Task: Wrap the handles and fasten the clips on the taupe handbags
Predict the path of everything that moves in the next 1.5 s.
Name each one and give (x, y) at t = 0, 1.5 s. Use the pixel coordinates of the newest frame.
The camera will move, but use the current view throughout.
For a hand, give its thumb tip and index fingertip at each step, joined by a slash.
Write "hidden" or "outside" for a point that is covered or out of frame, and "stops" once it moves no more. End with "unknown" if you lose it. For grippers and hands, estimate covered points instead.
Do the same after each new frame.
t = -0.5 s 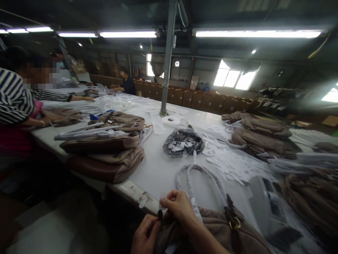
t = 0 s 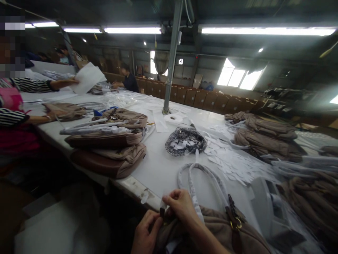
small white paper sleeve: (163, 204) (157, 210)
left hand: (163, 217)/(165, 224) (161, 216)/(161, 216)
right hand: (164, 197)/(168, 202) (163, 213)/(160, 214)

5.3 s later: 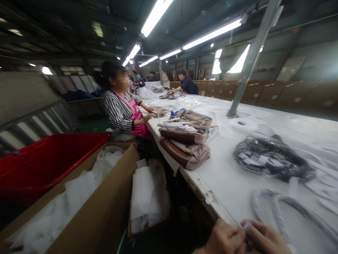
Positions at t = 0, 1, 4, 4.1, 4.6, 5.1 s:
small white paper sleeve: (246, 228) (241, 231) (244, 225) (242, 226) (239, 224) (239, 225)
left hand: (242, 243)/(247, 241) (244, 236)/(241, 243) (249, 239)/(243, 239) (249, 239)/(243, 240) (245, 237)/(243, 240) (242, 235)/(240, 239)

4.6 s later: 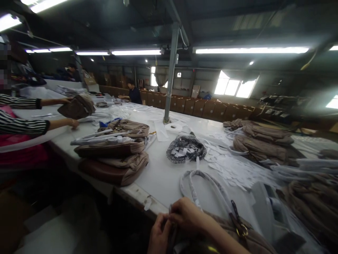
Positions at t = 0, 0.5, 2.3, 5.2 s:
taupe handbag with white-wrapped handles and charm: (214, 241) (218, 239) (215, 218) (212, 230)
left hand: (173, 219)/(174, 222) (172, 219)/(173, 223) (177, 191)/(178, 190) (163, 212)/(164, 206)

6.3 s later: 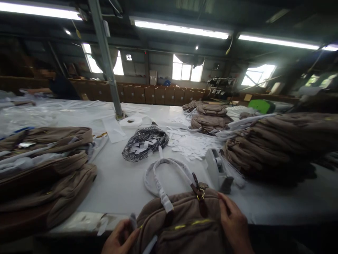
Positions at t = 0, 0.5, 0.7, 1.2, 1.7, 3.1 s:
taupe handbag with white-wrapped handles and charm: (182, 226) (181, 220) (187, 208) (198, 202) (191, 219) (179, 212)
small white paper sleeve: (134, 221) hidden hidden hidden (134, 213) hidden
left hand: (141, 227)/(136, 227) (144, 176)/(136, 169) (163, 161)/(156, 156) (177, 146)/(172, 148) (184, 140)/(178, 140) (181, 190)/(188, 189)
right hand: (222, 201)/(218, 195) (217, 205)/(216, 197) (217, 208)/(215, 201) (212, 168)/(216, 155) (194, 154)/(191, 151) (193, 195)/(186, 176)

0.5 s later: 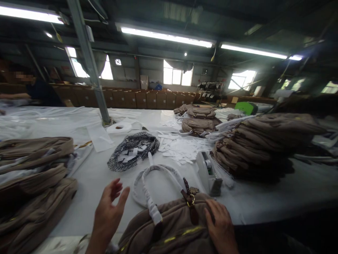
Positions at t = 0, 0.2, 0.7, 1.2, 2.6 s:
taupe handbag with white-wrapped handles and charm: (172, 231) (177, 217) (186, 210) (177, 231) (168, 223)
left hand: (129, 188)/(121, 180) (152, 169)/(145, 163) (165, 152)/(160, 155) (169, 146)/(163, 147) (170, 198)/(178, 196)
right hand: (207, 210)/(206, 202) (207, 212)/(206, 205) (199, 172)/(204, 158) (181, 160)/(179, 156) (183, 202)/(176, 182)

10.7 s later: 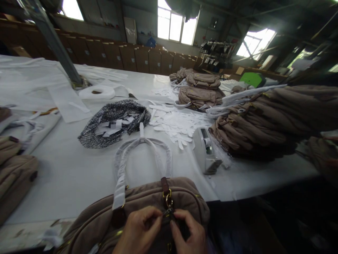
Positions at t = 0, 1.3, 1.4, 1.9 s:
left hand: (162, 216)/(163, 224) (169, 212)/(166, 222) stops
right hand: (174, 222)/(173, 218) (177, 219)/(174, 214) (175, 224)/(173, 216) (175, 231)/(169, 220)

